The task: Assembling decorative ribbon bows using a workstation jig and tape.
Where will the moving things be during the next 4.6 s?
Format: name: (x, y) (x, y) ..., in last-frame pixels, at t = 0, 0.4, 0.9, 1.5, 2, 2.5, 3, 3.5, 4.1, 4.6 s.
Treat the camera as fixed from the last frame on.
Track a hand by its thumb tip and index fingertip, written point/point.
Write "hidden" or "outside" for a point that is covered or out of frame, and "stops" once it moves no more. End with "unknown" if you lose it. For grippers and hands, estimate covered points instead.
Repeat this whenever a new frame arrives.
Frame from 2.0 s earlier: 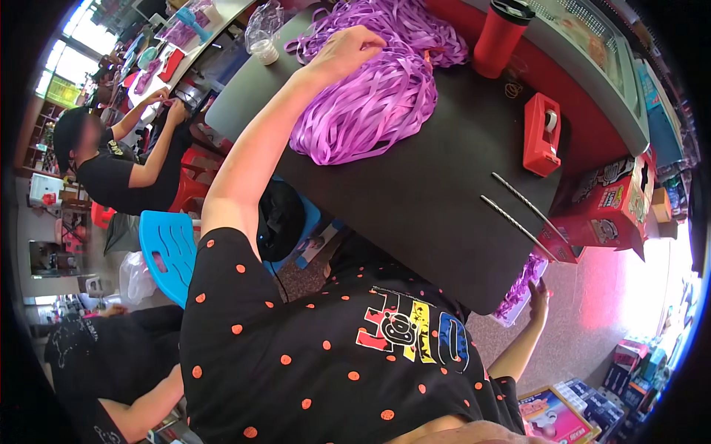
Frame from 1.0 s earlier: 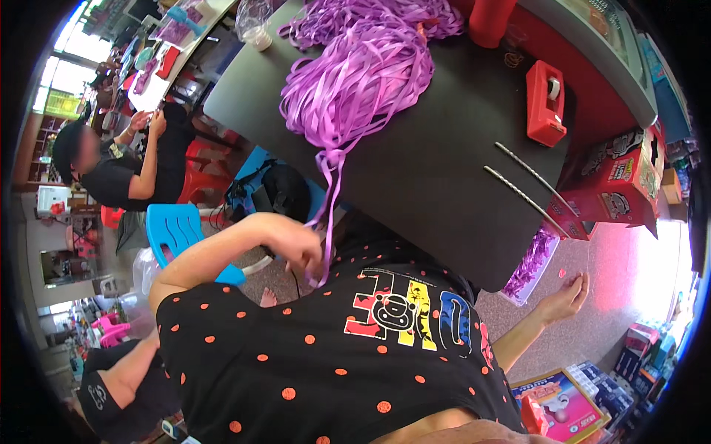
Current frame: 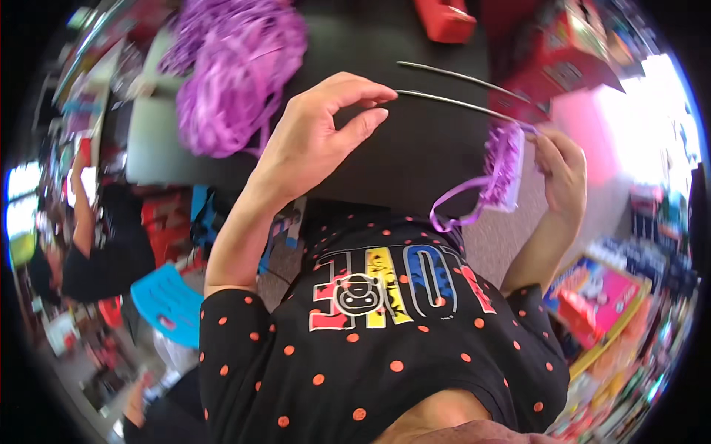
purple ribbon strip: (472, 186) (577, 136) (536, 123) (521, 101) (496, 102) (492, 104) (487, 107) (491, 119) (480, 131) (470, 141)
left hand: (377, 113)/(386, 94) (566, 118)/(566, 135) (558, 110)/(552, 116) (527, 92)/(519, 91) (504, 80)/(507, 72) (498, 93)/(495, 87) (497, 95)/(494, 89) (503, 97)/(499, 95) (502, 95)/(498, 91) (498, 91)/(495, 86)
right hand: (539, 136)/(528, 138) (588, 148)/(579, 141) (551, 135)/(542, 123) (525, 111)/(520, 105) (500, 108)/(492, 106) (502, 106)/(495, 99) (483, 108)/(484, 102) (480, 131)/(486, 122) (465, 166)/(465, 164) (450, 189)/(452, 180)

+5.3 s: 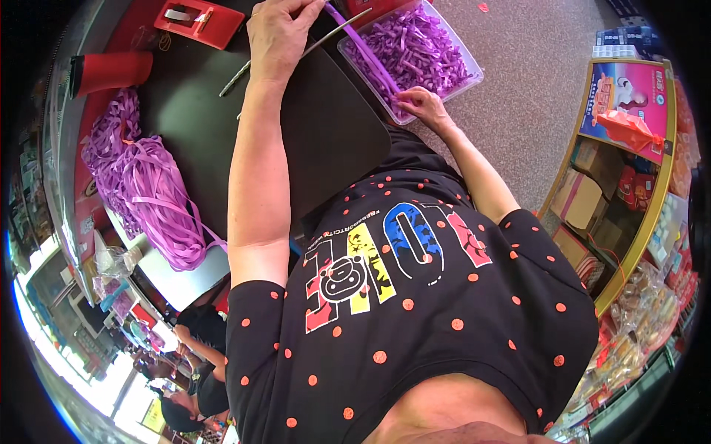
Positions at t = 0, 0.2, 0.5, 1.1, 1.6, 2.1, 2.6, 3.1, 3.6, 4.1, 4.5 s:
purple ribbon strip: (367, 55) (370, 55) (374, 59) (380, 77) (403, 88) outside outside (357, 22) (368, 51) (369, 50) (332, 1)
left hand: (325, 1)/outside (324, 2)/outside (324, 4)/(319, 1) (318, 5)/(312, 1) (318, 4)/(317, 1) (322, 14)/(321, 6) (318, 18)/(320, 8) stops
right hand: (401, 104)/(398, 96) (401, 105)/(399, 97) (421, 122)/(418, 120) (435, 174)/(431, 160) (483, 193)/(473, 185) unknown

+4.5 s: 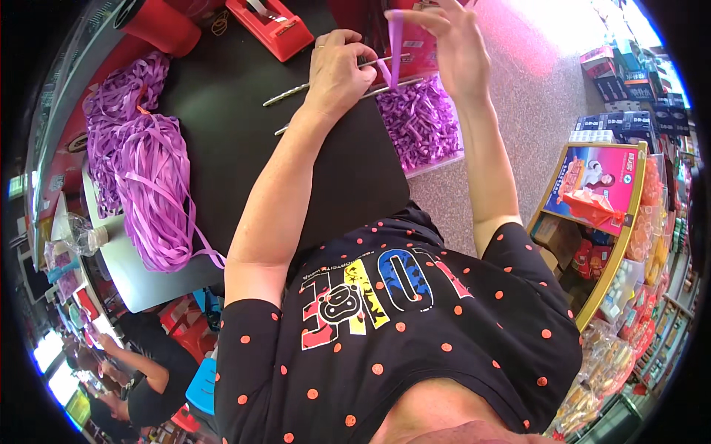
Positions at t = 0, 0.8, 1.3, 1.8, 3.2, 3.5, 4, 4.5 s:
purple ribbon strip: (394, 61) (386, 79) (387, 72) stops
piece of clear tape: hidden hidden hidden hidden (280, 8) (298, 11) (301, 23) (383, 56)
left hand: (366, 67)/(372, 56) (367, 68)/(368, 60) (394, 85)/(401, 82) (379, 80)/(410, 78) (389, 83)/(408, 85) (387, 84)/(406, 85) (392, 82)/(415, 72) (404, 90)/(411, 87)
right hand: (476, 15)/outside (425, 94)/(405, 85) (420, 86)/(409, 82) (426, 77)/(413, 75) (283, 5)/(295, 9) (292, 3)/(302, 7) (302, 21)/(310, 24) (387, 46)/(383, 47)

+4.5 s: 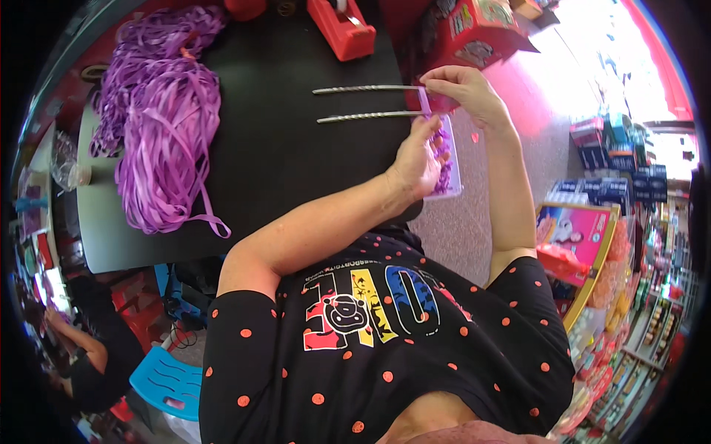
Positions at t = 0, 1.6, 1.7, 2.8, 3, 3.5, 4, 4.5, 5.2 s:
left hand: (433, 117)/(436, 117) (446, 138)/(428, 111) (446, 138)/(428, 112) (450, 142)/(425, 111) (448, 145)/(425, 112) (445, 146)/(425, 116) stops
right hand: (430, 77)/(424, 77) (461, 111)/(455, 108) (431, 97)/(426, 99) (423, 98)/(431, 94) (445, 88)/(432, 93) (417, 102)/(400, 101) (426, 99)/(417, 100) (442, 95)/(427, 106) (428, 100)/(420, 100)

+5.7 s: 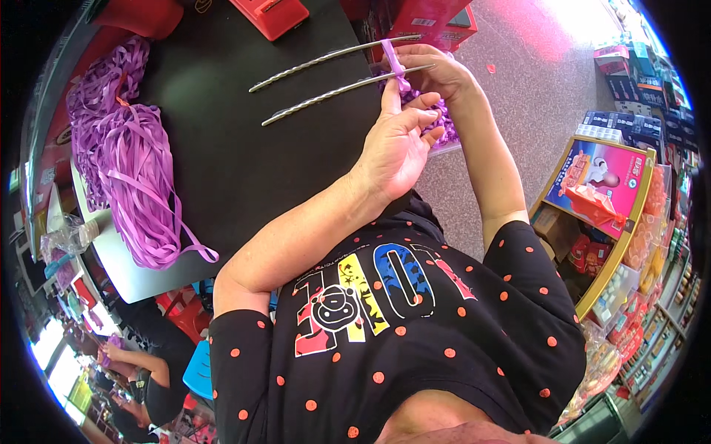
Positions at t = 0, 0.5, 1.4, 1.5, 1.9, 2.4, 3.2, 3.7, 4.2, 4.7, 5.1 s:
purple ribbon strip: hidden hidden hidden hidden hidden hidden hidden hidden hidden (196, 231) (323, 172)
left hand: (431, 115)/(407, 73) (436, 116)/(410, 73) (439, 113)/(410, 69) (438, 113)/(411, 69) (436, 114)/(410, 69) (436, 112)/(411, 69) (208, 239)/(203, 231) (173, 248)/(165, 245) (133, 226)/(128, 222) (106, 197)/(105, 197) (293, 194)/(293, 183)
right hand: (397, 59)/(385, 56) (385, 56)/(376, 66) (389, 58)/(384, 50) (393, 60)/(389, 52) (429, 59)/(413, 52) (416, 30)/(403, 8) (467, 50)/(470, 36) (604, 336)/(577, 332) (610, 153)/(608, 155) (412, 134)/(395, 114) (340, 185)/(311, 150)

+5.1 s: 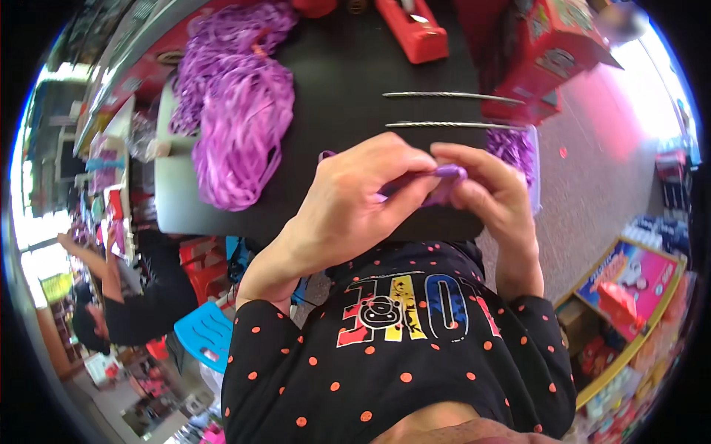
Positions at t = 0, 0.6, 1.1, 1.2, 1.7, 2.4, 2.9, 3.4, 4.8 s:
purple ribbon strip: (447, 173) (581, 189) (515, 104) (503, 106) (497, 110) (490, 113) (485, 118) (478, 131) (484, 155)
left hand: (423, 178)/(429, 169) (639, 156)/(626, 154) (521, 93)/(521, 92) (512, 94)/(513, 94) (499, 97)/(496, 90) (495, 101)/(492, 93) (494, 103)/(490, 95) (492, 100)/(488, 92) (498, 96)/(492, 90)
right hand: (452, 189)/(437, 156) (627, 159)/(624, 143) (522, 113)/(507, 112) (511, 112)/(494, 114) (498, 121)/(483, 115) (491, 110)/(484, 97) (486, 131)/(487, 121) (469, 161)/(471, 157) (466, 241)/(467, 235)

